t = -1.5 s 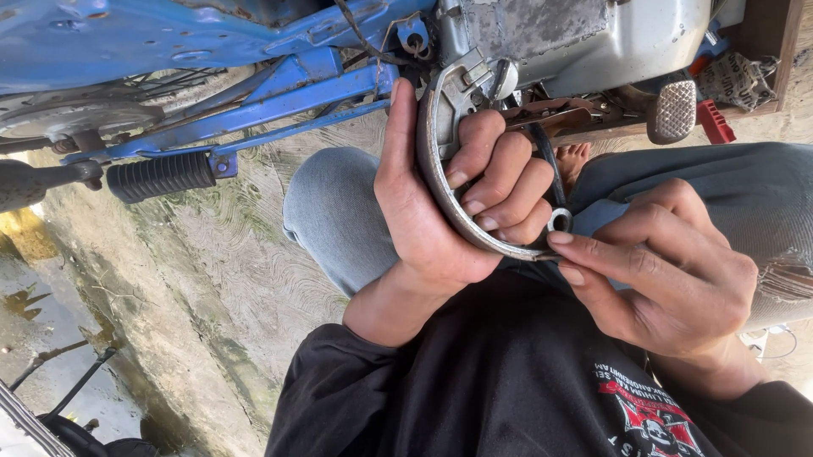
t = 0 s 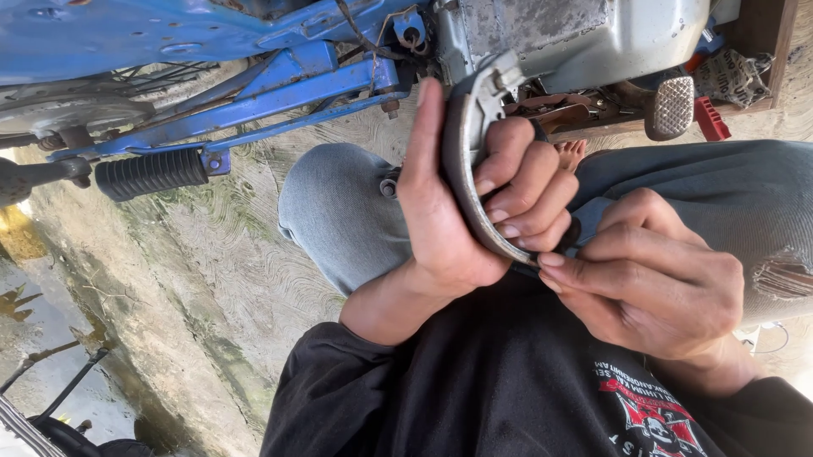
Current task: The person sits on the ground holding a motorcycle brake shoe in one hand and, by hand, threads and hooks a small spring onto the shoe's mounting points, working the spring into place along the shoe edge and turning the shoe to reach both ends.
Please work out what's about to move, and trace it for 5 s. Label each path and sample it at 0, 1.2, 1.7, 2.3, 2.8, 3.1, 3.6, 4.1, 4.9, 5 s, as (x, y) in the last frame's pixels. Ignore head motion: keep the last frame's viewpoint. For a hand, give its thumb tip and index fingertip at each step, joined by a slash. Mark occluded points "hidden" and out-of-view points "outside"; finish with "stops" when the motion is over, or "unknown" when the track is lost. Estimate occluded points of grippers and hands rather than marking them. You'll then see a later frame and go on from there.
curved metal brake shoe: (465, 190) (465, 188) (467, 183) (486, 175) (463, 188) (480, 186) (474, 185) (468, 186) (459, 187) (456, 188)
left hand: (427, 80)/(473, 188) (414, 104)/(482, 199) (404, 124)/(486, 206) (442, 113)/(505, 206) (416, 117)/(480, 210) (432, 128)/(499, 221) (424, 128)/(496, 221) (420, 121)/(487, 213) (415, 109)/(477, 210) (412, 109)/(475, 208)
right hand: (537, 260)/(556, 270) (540, 266)/(560, 259) (536, 249)/(555, 253) (533, 256)/(547, 257) (545, 267)/(560, 262) (532, 268)/(547, 263) (537, 268)/(551, 262) (541, 264)/(557, 263) (542, 263)/(559, 271) (541, 259)/(561, 269)

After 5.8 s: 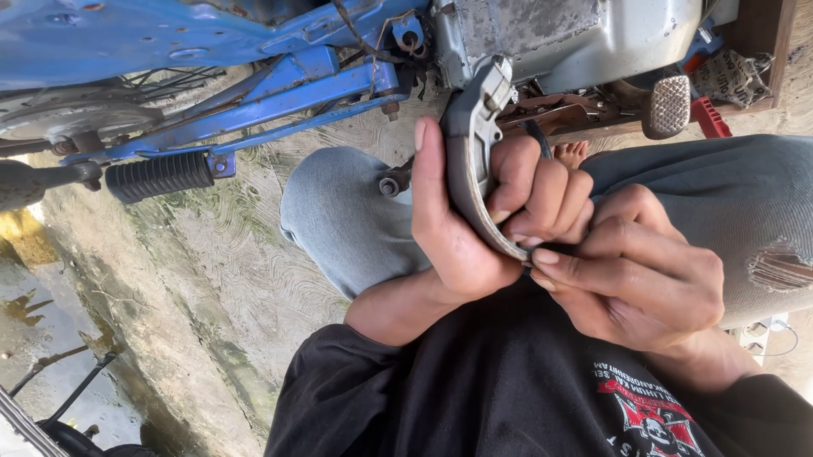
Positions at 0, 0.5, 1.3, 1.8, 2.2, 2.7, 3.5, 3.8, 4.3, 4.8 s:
curved metal brake shoe: (466, 185) (471, 179) (467, 184) (471, 184) (457, 186) (461, 190) (451, 187) stops
small spring: (530, 264) (535, 251) (529, 260) (531, 260) (541, 259) (530, 267) (541, 261) (544, 259) (551, 256) (542, 261)
left hand: (424, 122)/(486, 213) (427, 123)/(495, 208) (419, 128)/(485, 214) (422, 128)/(493, 215) (413, 130)/(481, 214) (416, 132)/(487, 222) (412, 118)/(475, 210) (415, 117)/(477, 207) (408, 110)/(465, 200) (415, 103)/(461, 198)
right hand: (530, 260)/(544, 263) (536, 254)/(549, 254) (531, 257)/(542, 259) (533, 256)/(544, 260) (541, 257)/(555, 264) (530, 264)/(543, 271) (540, 258)/(554, 264) (542, 259)/(558, 264) (548, 255)/(565, 260) (541, 257)/(561, 267)

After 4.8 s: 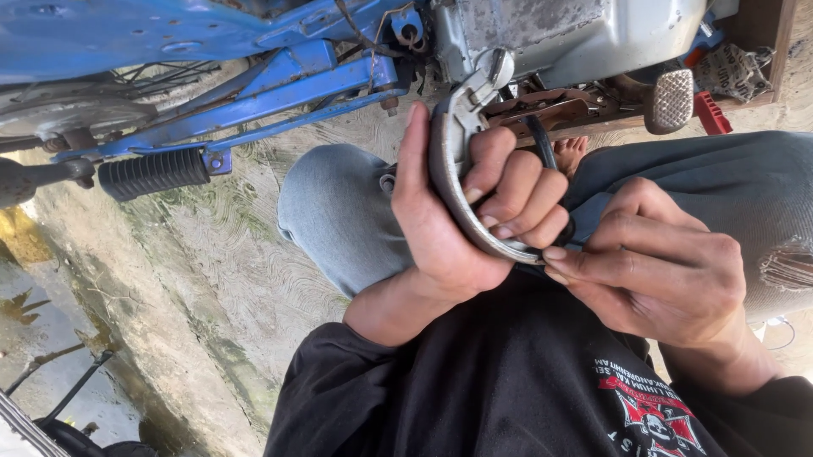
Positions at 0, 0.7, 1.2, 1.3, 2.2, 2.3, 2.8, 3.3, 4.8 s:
curved metal brake shoe: (450, 188) (447, 193) (448, 194) (459, 194) (468, 191) (465, 191) (447, 194) (471, 191) (484, 193)
small spring: (542, 261) (524, 264) (530, 266) (530, 266) (528, 263) (532, 264) (543, 263) (535, 260) (525, 261)
left hand: (415, 102)/(461, 198) (405, 133)/(468, 219) (403, 141)/(474, 222) (412, 146)/(481, 227) (419, 150)/(493, 224) (420, 145)/(490, 221) (403, 139)/(475, 224) (417, 153)/(488, 226) (438, 162)/(504, 231)
right hand: (542, 258)/(561, 268) (525, 257)/(534, 262) (531, 267)/(542, 264) (532, 268)/(542, 265) (529, 265)/(542, 261) (534, 267)/(547, 260) (543, 265)/(556, 259) (537, 260)/(553, 260) (526, 264)/(542, 264)

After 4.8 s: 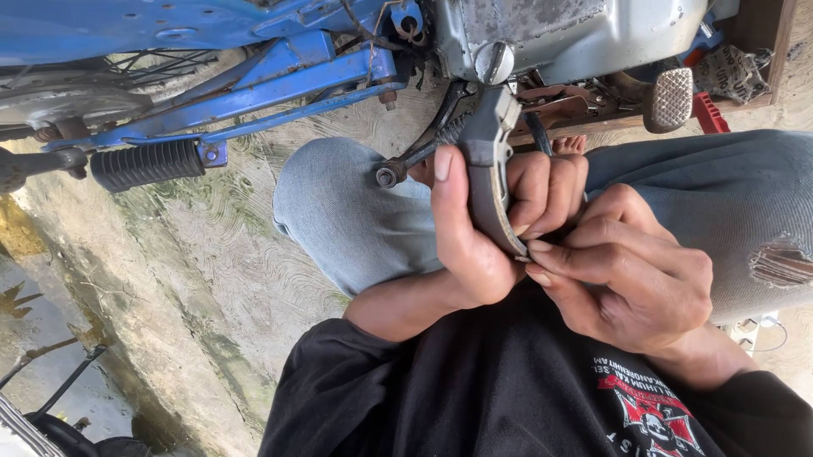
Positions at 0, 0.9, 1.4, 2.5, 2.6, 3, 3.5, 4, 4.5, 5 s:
curved metal brake shoe: (488, 188) (472, 199) (489, 194) (506, 185) (501, 185) (493, 186) (492, 304) (503, 329) stops
small spring: (527, 258) (535, 269) (530, 266) (539, 253) (537, 256) (539, 253) (533, 260) (529, 272) (529, 276) (532, 280)
left hand: (441, 155)/(507, 227) (420, 169)/(496, 238) (441, 162)/(506, 238) (465, 161)/(521, 228) (459, 155)/(514, 227) (455, 154)/(510, 224) (413, 358)/(499, 292) (449, 375)/(499, 311) (450, 364)/(504, 308) (507, 324)/(510, 308)
right hand: (528, 261)/(544, 261) (537, 269)/(548, 264) (530, 263)/(545, 266) (544, 252)/(566, 253) (541, 258)/(561, 256) (545, 253)/(565, 251) (538, 261)/(554, 260) (533, 273)/(552, 278) (528, 277)/(547, 276) (530, 280)/(547, 275)

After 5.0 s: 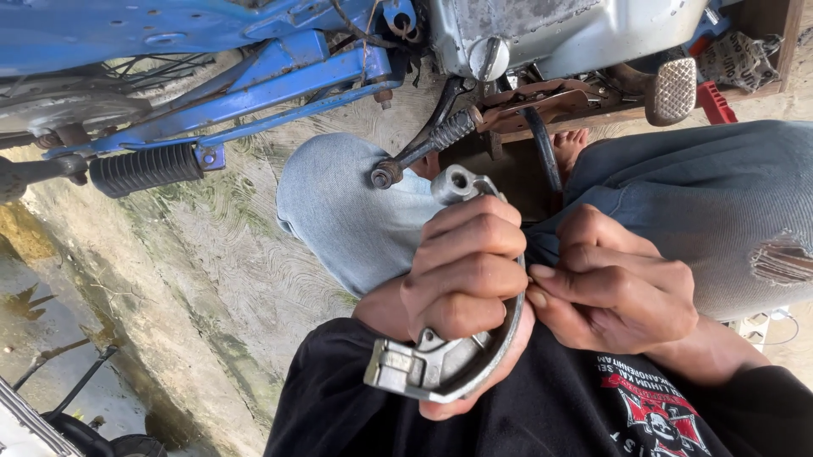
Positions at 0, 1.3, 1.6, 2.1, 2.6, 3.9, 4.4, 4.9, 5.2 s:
left hand: (501, 333)/(506, 315) (498, 361)/(504, 332) (482, 372)/(508, 323) (514, 347)/(505, 319) (539, 295)/(507, 328) (524, 328)/(509, 316) (509, 352)/(509, 322) (536, 294)/(502, 329) (532, 283)/(506, 329)
right hand: (529, 282)/(546, 277) (531, 294)/(548, 296) (526, 281)/(546, 288) (522, 274)/(543, 283) (529, 288)/(547, 291) (527, 270)/(552, 284) (534, 293)/(555, 299) (523, 284)/(545, 295) (527, 270)/(551, 288)

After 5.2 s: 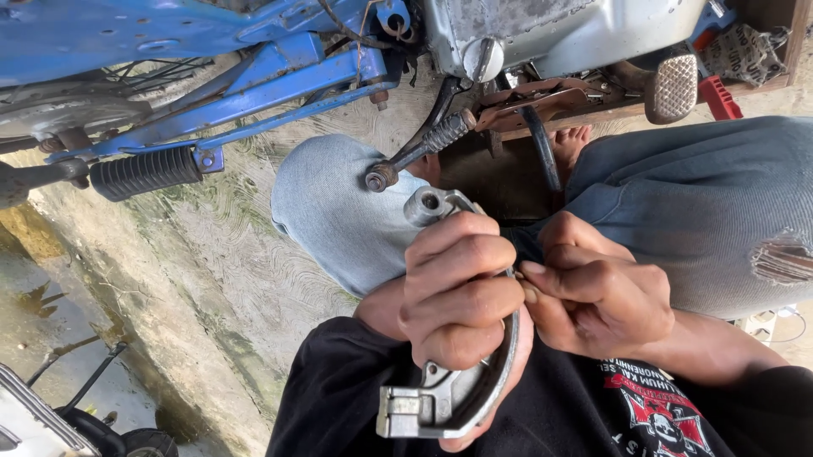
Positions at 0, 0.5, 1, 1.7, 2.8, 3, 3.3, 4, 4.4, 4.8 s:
curved metal brake shoe: (503, 353) (508, 351) (501, 344) (501, 348) (505, 348) (498, 340) (495, 335) (494, 332) (495, 344) (484, 332)
small spring: (521, 275) (525, 289) (529, 302) hidden hidden (521, 275) (519, 268) (541, 270) (557, 271) (537, 277)
left hand: (527, 287)/(500, 335) (523, 336)/(502, 329) (496, 360)/(496, 319) (514, 345)/(503, 330) (541, 300)/(503, 332) (531, 288)/(494, 325) (521, 294)/(491, 324) (517, 311)/(492, 323) (514, 311)/(486, 334) (428, 404)/(482, 326)
right hand: (525, 272)/(549, 290) (534, 291)/(550, 295) (533, 307)/(544, 302) (532, 301)/(545, 298) (528, 298)/(546, 294) (525, 281)/(541, 281) (529, 275)/(545, 275) (517, 258)/(537, 262) (518, 267)/(535, 267) (516, 280)/(533, 281)

